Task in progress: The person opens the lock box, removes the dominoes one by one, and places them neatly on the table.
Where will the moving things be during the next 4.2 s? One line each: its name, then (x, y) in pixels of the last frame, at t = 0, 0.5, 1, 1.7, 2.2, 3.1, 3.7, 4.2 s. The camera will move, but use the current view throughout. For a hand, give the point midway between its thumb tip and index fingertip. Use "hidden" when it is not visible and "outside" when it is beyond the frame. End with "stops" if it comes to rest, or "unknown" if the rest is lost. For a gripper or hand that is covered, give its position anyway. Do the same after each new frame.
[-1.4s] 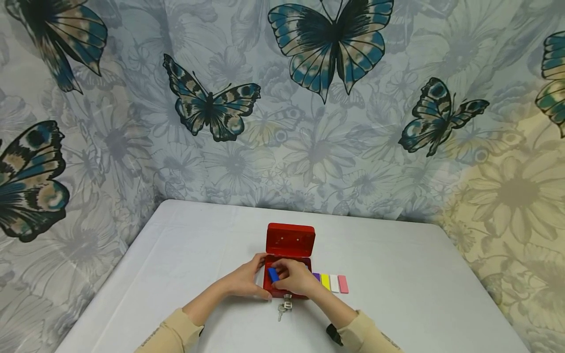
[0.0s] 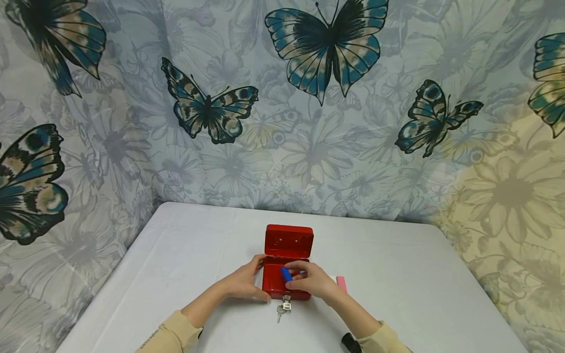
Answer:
dark blue domino: (287, 275) (291, 275) (302, 273) (324, 274) (337, 277) (353, 282) stops
right hand: (293, 278) (297, 277) (309, 275) (329, 276) (343, 280) (359, 284) stops

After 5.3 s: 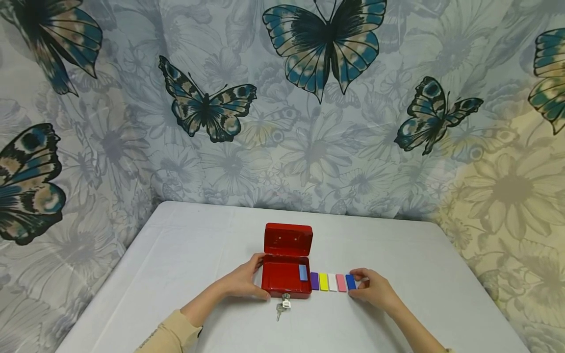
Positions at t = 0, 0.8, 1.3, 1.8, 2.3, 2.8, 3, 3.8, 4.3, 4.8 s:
right hand: (358, 284) (360, 281) (361, 277) (357, 271) (345, 266) (329, 263) (323, 263) (309, 264) (304, 269) (299, 272)

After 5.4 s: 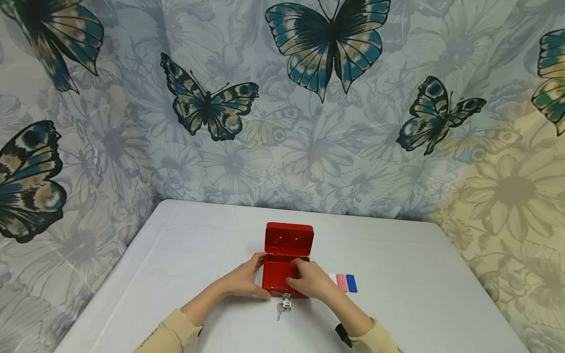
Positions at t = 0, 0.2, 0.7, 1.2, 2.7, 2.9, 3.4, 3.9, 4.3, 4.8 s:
light blue domino: (299, 270) (298, 270) (294, 269) (288, 272) (277, 276) (276, 276) (273, 276) stops
right hand: (296, 276) (294, 276) (297, 271) (294, 275) (286, 278) (284, 279) (280, 279) stops

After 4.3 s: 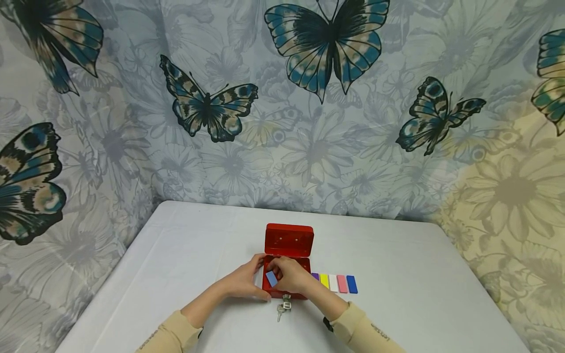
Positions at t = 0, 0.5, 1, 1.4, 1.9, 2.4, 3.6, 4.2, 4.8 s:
light blue domino: (272, 278) (271, 279) (272, 278) (273, 277) (275, 275) (277, 274) (303, 269) (320, 273) (340, 277)
right hand: (277, 283) (278, 283) (278, 282) (280, 282) (282, 279) (284, 277) (310, 271) (328, 273) (347, 277)

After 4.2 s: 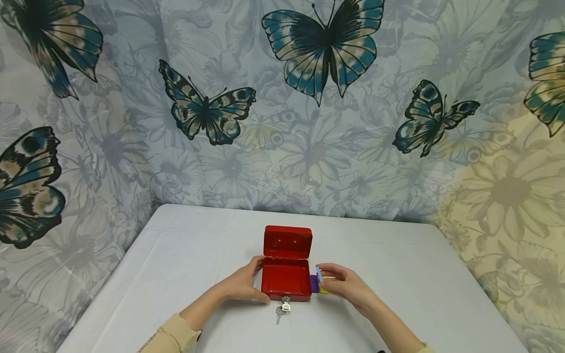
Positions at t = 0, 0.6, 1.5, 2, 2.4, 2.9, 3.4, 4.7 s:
light blue domino: (319, 275) (339, 278) (361, 281) (365, 283) (362, 283) stops
right hand: (327, 275) (346, 278) (369, 282) (373, 285) (369, 286) stops

